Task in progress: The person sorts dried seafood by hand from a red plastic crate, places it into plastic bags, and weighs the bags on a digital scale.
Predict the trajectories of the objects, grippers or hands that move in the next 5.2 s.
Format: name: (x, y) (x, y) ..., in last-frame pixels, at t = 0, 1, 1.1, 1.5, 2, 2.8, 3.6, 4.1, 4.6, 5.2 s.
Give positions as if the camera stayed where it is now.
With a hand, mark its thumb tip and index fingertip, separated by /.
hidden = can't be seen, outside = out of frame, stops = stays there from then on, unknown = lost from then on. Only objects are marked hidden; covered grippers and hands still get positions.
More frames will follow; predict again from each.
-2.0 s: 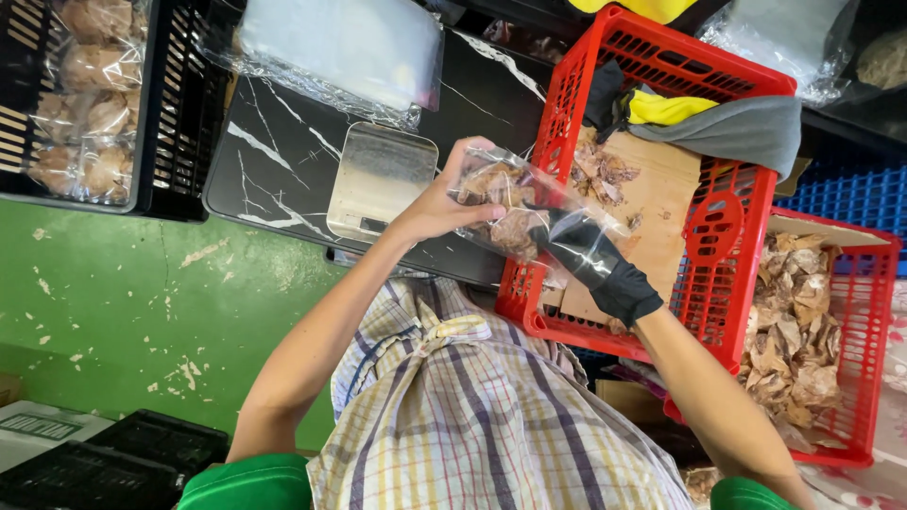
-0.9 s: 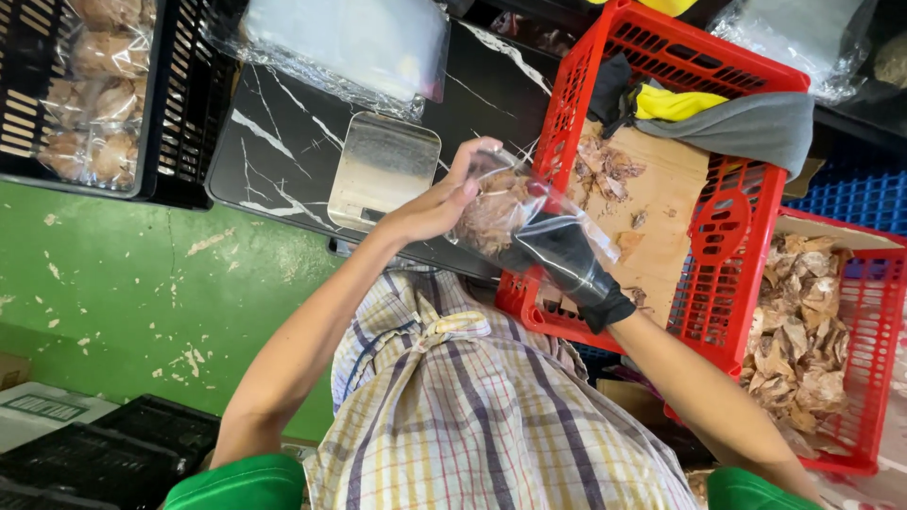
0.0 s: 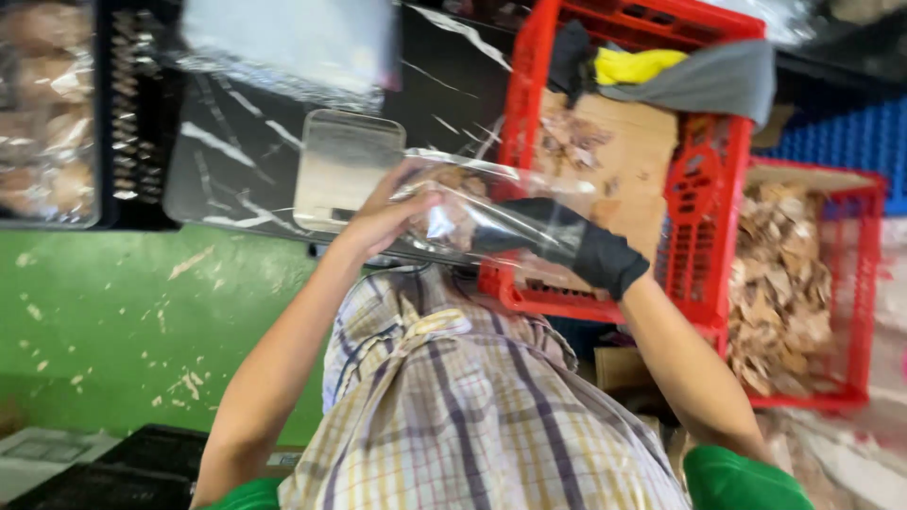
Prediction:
clear zip bag of dried squid: (479, 208) (431, 170) (436, 173) (445, 173) (372, 190) (376, 195) (466, 196) (465, 198) (412, 172) (428, 175)
whitish dried squid piece: hidden (535, 235) (535, 235) (533, 236) (584, 208) (530, 212) (630, 188) (506, 213) (419, 191) (438, 190)
left hand: (440, 192)/(431, 158) (376, 190)/(371, 179) (381, 190)/(377, 179) (379, 195)/(380, 185) (391, 195)/(461, 192) (383, 201)/(440, 202) (381, 176)/(396, 156) (386, 177)/(399, 155) (328, 162)/(373, 157) (355, 167)/(393, 171)
right hand: (546, 222)/(530, 197) (554, 237)/(551, 228) (532, 254)/(523, 237) (529, 254)/(526, 233) (600, 199)/(593, 199) (527, 224)/(523, 193) (638, 198)/(658, 183) (566, 216)/(554, 201) (597, 113)/(606, 111) (549, 156)/(562, 136)

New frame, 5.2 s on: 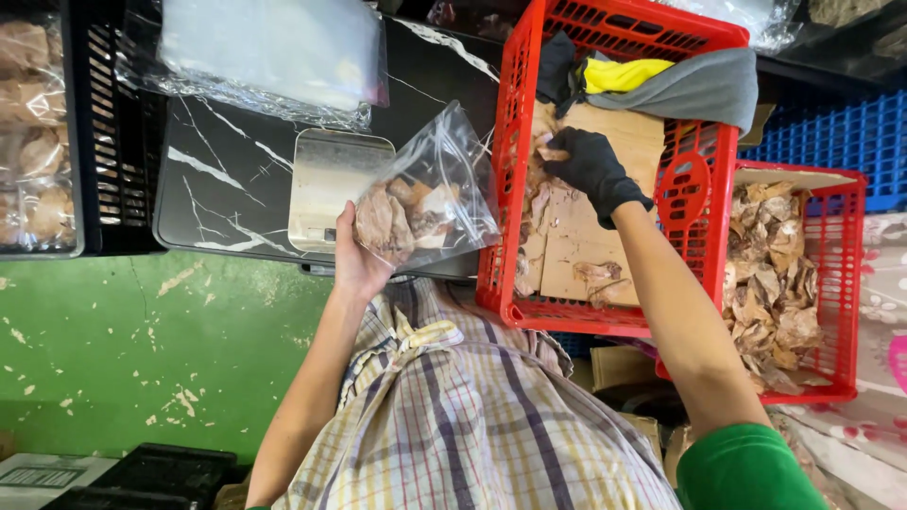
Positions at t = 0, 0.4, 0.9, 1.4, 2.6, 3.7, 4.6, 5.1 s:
clear zip bag of dried squid: (425, 195) (433, 202) (446, 212) (452, 218) (454, 231) (478, 200) stops
grey and yellow cloth: (673, 85) (673, 85) (673, 85) (673, 85) (673, 85) (673, 85) (731, 132) (713, 146)
whitish dried squid piece: (437, 213) (440, 219) (455, 228) hidden hidden hidden hidden hidden
flat tan dried squid piece: (547, 147) (550, 180) (604, 191) (575, 213) (570, 221) (543, 165) (638, 118) (629, 135)
left hand: (352, 192)/(389, 193) (358, 195)/(396, 199) (366, 199)/(399, 198) (364, 213)/(367, 195) (362, 221)/(377, 198) (510, 190)/(505, 159) (637, 117)/(627, 103) (630, 154)/(643, 135)
right hand: (543, 166)/(555, 146) (554, 195)/(566, 176) (599, 190)/(617, 167) (572, 220)/(584, 194) (611, 215)/(596, 196) (573, 158)/(567, 141) (689, 115)/(680, 110) (630, 151)/(628, 143)

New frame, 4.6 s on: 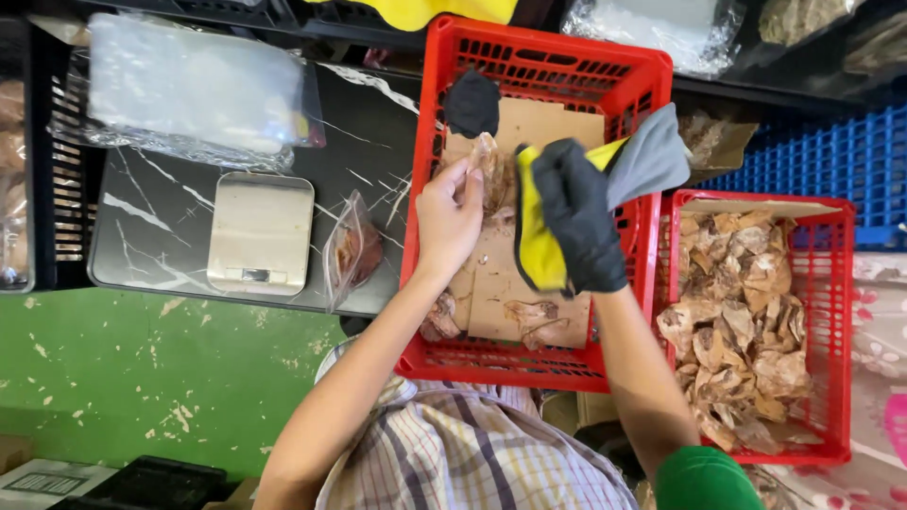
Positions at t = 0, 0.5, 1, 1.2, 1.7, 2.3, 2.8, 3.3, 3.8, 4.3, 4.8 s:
grey and yellow cloth: (612, 176) (609, 189) (613, 200) (609, 207) (598, 207) (589, 203) (594, 200) (597, 210) (602, 216) (607, 232) (593, 225)
flat tan dried squid piece: (489, 167) (492, 182) (498, 201) (491, 195) (493, 203) (487, 191) (489, 188) (505, 196) (520, 220) (521, 218) (508, 211)
left hand: (483, 167)/(480, 152) (495, 202)/(508, 182) (496, 212)/(502, 191) (500, 222)/(509, 199) (490, 215)/(492, 194) (506, 212)/(518, 191) (496, 200)/(498, 185) (491, 197)/(490, 187) (483, 240)/(502, 230) (508, 238)/(490, 200) (496, 234)/(498, 211)
right hand: (545, 163)/(540, 157) (504, 196)/(502, 189) (555, 178)/(553, 174) (502, 208)/(508, 196) (548, 187)/(550, 189) (532, 165)/(534, 173) (513, 175)/(518, 183) (592, 205)/(583, 196) (622, 232)/(606, 217) (554, 236)/(559, 221) (550, 208)/(554, 203)

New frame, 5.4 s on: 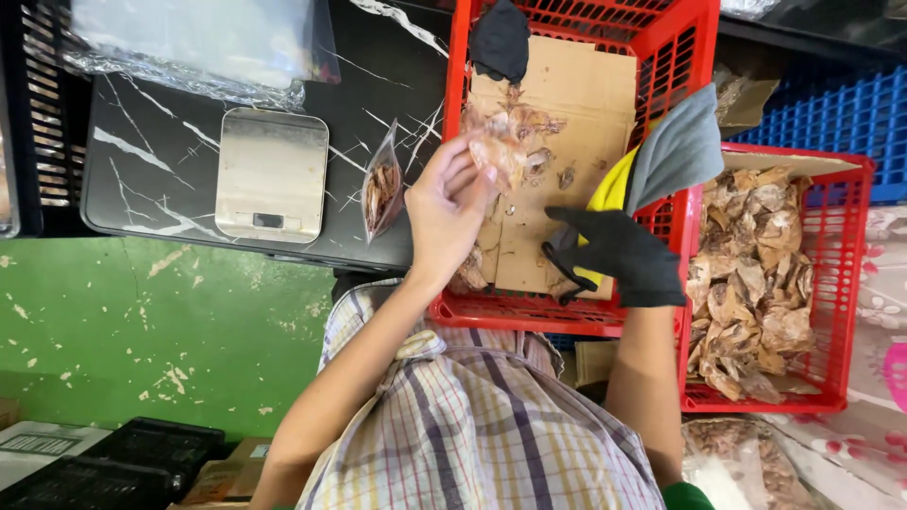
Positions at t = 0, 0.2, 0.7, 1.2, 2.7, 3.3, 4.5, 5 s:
flat tan dried squid piece: (496, 156) (493, 184) (487, 191) (493, 199) (494, 194) (502, 202) (523, 223) (552, 240)
narrow brown dried squid piece: hidden hidden (557, 193) (533, 196) (530, 189) (548, 198) (543, 210) (576, 228)
left hand: (493, 171)/(480, 129) (485, 196)/(477, 152) (491, 208)/(505, 203) (515, 205)/(518, 191) (508, 187)/(513, 193) (502, 187)/(506, 204) (532, 224)/(521, 221) (543, 245)/(535, 219)
right hand: (550, 254)/(553, 217) (491, 185)/(502, 157) (552, 188)/(554, 192) (530, 205)/(528, 204) (530, 189)/(542, 187) (541, 193)/(558, 179) (544, 218)/(566, 191) (539, 215)/(540, 227)

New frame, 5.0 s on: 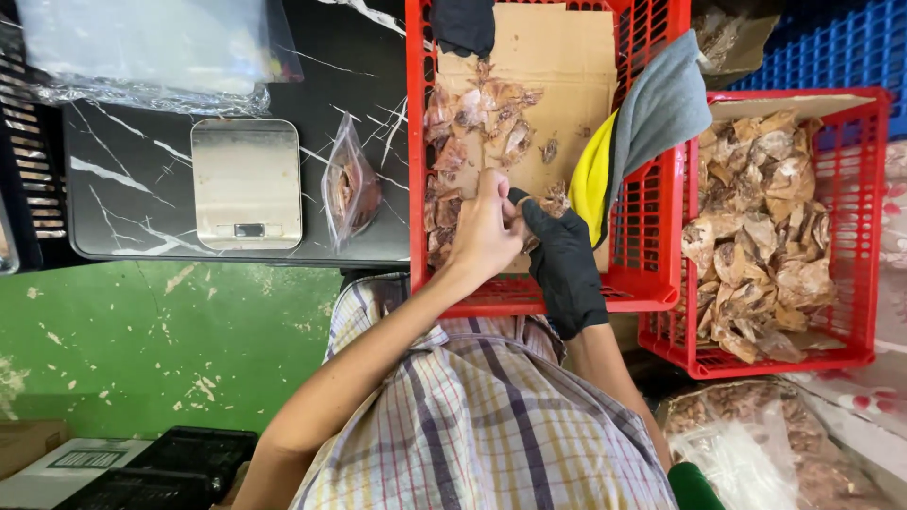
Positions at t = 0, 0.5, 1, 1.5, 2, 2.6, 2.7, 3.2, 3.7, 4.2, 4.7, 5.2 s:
flat tan dried squid piece: (527, 220) (540, 214) (559, 210) (560, 233) (562, 228) (553, 183) (553, 181) (517, 214) (535, 235) (523, 236) (527, 222) (518, 233)
narrow brown dried squid piece: (550, 204) (558, 205) (579, 203) (576, 204) (587, 200) (555, 165) (553, 164) (554, 209) (569, 219) (552, 207) hidden hidden
left hand: (519, 225)/(507, 200) (530, 217)/(519, 213) (551, 219)/(535, 208) (467, 130)/(462, 106) (521, 114)/(533, 115) (541, 188)/(536, 187) (530, 189)/(530, 184) (513, 205)/(514, 201) (528, 219)/(539, 188) (504, 239)/(515, 226) (521, 211)/(534, 200) (517, 221)/(516, 215)
right hand: (510, 196)/(513, 207) (546, 213)/(553, 227) (558, 199)/(566, 213) (564, 209)/(568, 199) (577, 202)/(581, 188) (547, 180)/(563, 198) (535, 189)/(554, 197) (528, 218)/(540, 207) (551, 230)/(553, 219) (532, 217)/(533, 207) (544, 197)/(524, 191) (508, 201)/(533, 229)

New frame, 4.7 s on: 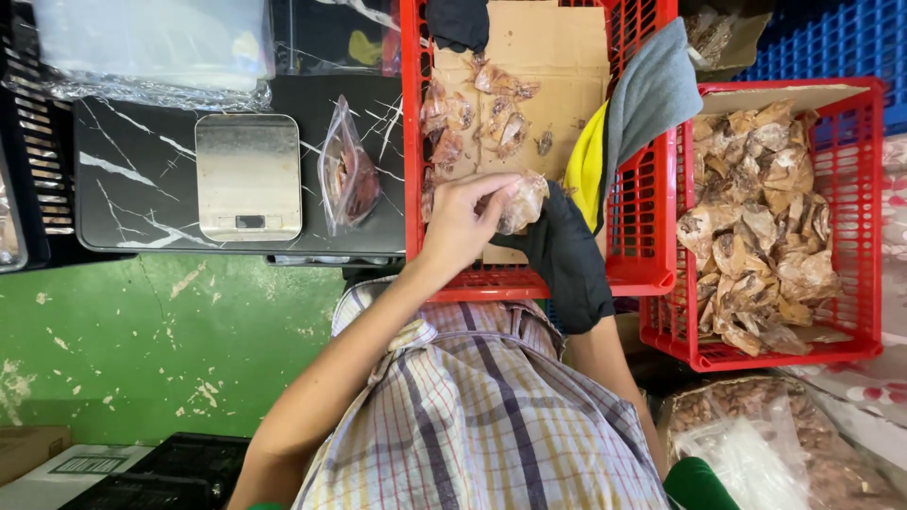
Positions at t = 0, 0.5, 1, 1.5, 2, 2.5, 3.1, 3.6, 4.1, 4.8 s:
flat tan dried squid piece: (520, 201) (511, 213) (509, 187) (544, 176) (560, 180) (557, 176) (536, 183) (521, 189) (533, 194) (519, 196)
small brown dried squid piece: (500, 81) (500, 81) (500, 81) (500, 81) (510, 86) (535, 110) (533, 161) (522, 169) (530, 177) (517, 172)
left hand: (514, 190)/(526, 179) (510, 201)/(509, 195) (508, 173)/(505, 169) (531, 178)/(530, 180) (478, 90)/(510, 78) (551, 138)/(534, 97) (534, 204)/(531, 159) (502, 167)/(510, 164) (514, 185)/(525, 184) (516, 206)/(509, 211)
right hand: (536, 175)/(517, 172) (501, 181)/(525, 209) (506, 182)/(524, 174) (538, 182)/(541, 184) (574, 175)/(587, 163) (568, 166)/(574, 156) (536, 185)/(544, 182) (530, 184)/(535, 178) (540, 175)/(537, 165) (519, 190)/(517, 199)

